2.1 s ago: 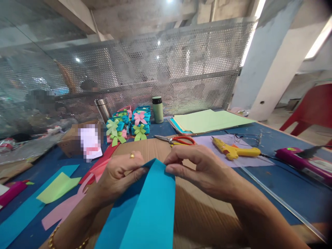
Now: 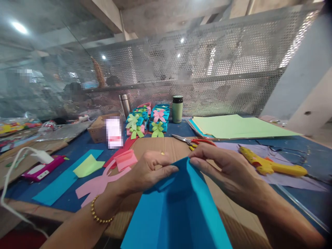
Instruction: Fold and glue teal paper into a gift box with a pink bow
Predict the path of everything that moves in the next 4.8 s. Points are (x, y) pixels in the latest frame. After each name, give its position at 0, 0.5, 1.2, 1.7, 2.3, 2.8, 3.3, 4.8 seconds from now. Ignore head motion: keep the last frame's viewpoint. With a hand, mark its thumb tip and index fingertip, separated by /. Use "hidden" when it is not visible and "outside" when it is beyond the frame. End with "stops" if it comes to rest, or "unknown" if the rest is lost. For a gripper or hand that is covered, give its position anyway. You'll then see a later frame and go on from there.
teal folded paper sheet: (176, 211) (179, 212) (180, 213) (164, 207) (170, 206) (172, 212) (188, 228) (193, 209)
left hand: (179, 170)/(167, 180) (182, 172)/(160, 178) (182, 176)/(161, 181) (174, 163)/(164, 175) (174, 161)/(156, 170) (176, 166)/(158, 174) (186, 176)/(174, 182) (170, 158)/(180, 159)
right hand: (191, 158)/(196, 169) (191, 160)/(199, 171) (189, 161)/(197, 171) (188, 159)/(195, 170) (190, 159)/(199, 170) (189, 162)/(195, 170) (187, 168)/(189, 175) (178, 160)/(184, 168)

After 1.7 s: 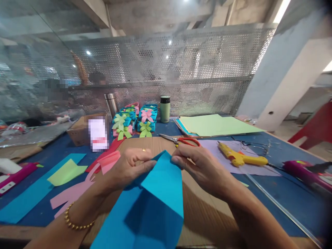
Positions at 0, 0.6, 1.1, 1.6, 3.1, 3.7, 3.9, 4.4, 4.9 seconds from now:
teal folded paper sheet: (148, 206) (153, 204) (155, 210) (170, 223) (175, 204) (177, 191) (175, 193) (169, 206) (170, 201)
left hand: (158, 162)/(149, 174) (158, 160)/(141, 170) (160, 164)/(143, 174) (170, 173)/(159, 180) (153, 157)/(164, 157) (158, 174)/(166, 162) (157, 173)/(165, 159) (148, 148)/(153, 146) (135, 145)/(155, 140)
right hand: (171, 156)/(178, 166) (173, 156)/(182, 167) (172, 160)/(178, 167) (170, 166)/(173, 172) (162, 159)/(168, 165) (172, 157)/(168, 160) (171, 159)/(166, 162) (164, 168)/(174, 176) (166, 162)/(181, 168)

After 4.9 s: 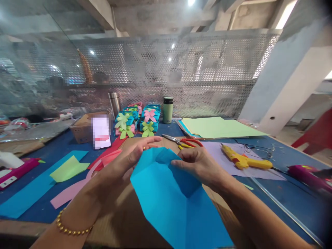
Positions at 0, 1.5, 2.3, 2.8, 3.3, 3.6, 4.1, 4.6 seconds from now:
teal folded paper sheet: (175, 201) outside outside outside outside outside (203, 248) (203, 226)
left hand: (143, 142)/(161, 139) (152, 195)/(137, 196) (146, 193)/(138, 191) (151, 203)/(139, 205) (145, 209)/(136, 207) (145, 207)/(137, 208) (163, 180)/(155, 196) (168, 192)/(167, 191)
right hand: (171, 162)/(185, 169) (164, 194)/(167, 199) (162, 198)/(168, 200) (164, 218)/(166, 213) (166, 225)/(169, 223) (164, 221)/(171, 221) (167, 191)/(179, 192) (171, 181)/(179, 185)

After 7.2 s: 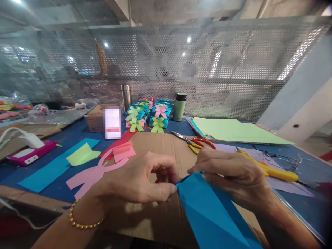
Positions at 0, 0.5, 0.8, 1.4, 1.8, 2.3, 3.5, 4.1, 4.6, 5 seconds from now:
teal folded paper sheet: (213, 214) (210, 219) (215, 218) (213, 220) (211, 222) (218, 225) (207, 233) (208, 248) (217, 246) outside
left hand: (172, 191)/(173, 190) (169, 186)/(171, 188) (181, 190)/(183, 188) (182, 181)/(181, 180) (182, 176)/(170, 182) (181, 178)/(168, 188) (184, 173)/(169, 181) (184, 184)/(164, 190) (180, 175)/(162, 184) (181, 204)/(170, 207)
right hand: (199, 175)/(190, 178) (200, 179)/(189, 180) (198, 178)/(193, 182) (194, 177)/(203, 185) (190, 174)/(209, 183) (196, 169)/(216, 178) (179, 181)/(194, 188) (178, 192)/(195, 200) (191, 192)/(206, 200) (188, 207)/(202, 216)

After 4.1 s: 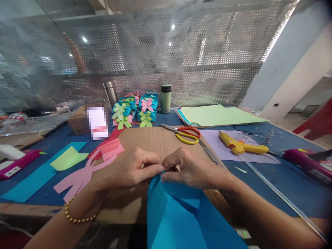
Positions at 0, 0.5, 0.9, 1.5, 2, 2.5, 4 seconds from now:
teal folded paper sheet: (186, 218) (192, 215) (169, 229) (171, 229) (166, 225) (187, 228) (188, 181)
left hand: (165, 169)/(149, 178) (160, 161)/(145, 172) (165, 187)/(157, 191) (159, 188)/(149, 193) (162, 189)/(142, 190) (167, 183)/(152, 185) (171, 156)/(159, 166)
right hand: (161, 177)/(176, 181) (172, 175)/(186, 180) (172, 188)/(183, 194) (174, 190)/(170, 190) (172, 193)/(171, 192) (167, 181)/(181, 182) (212, 184)/(195, 176)

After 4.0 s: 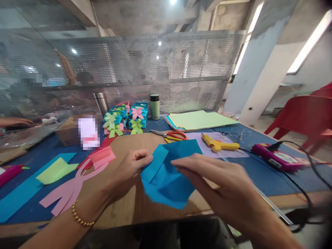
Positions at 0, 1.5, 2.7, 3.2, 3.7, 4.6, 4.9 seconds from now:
teal folded paper sheet: (170, 174) (169, 165) (174, 162) (178, 162) (171, 170) (171, 179) (170, 182)
yellow hot glue gun: (217, 145) hidden hidden hidden hidden (190, 190) (188, 189)
left hand: (157, 156)/(147, 166) (150, 151)/(143, 161) (152, 154)/(152, 161) (154, 153)/(151, 161) (153, 157)/(153, 161) (155, 162)/(151, 164) (157, 162)/(149, 165)

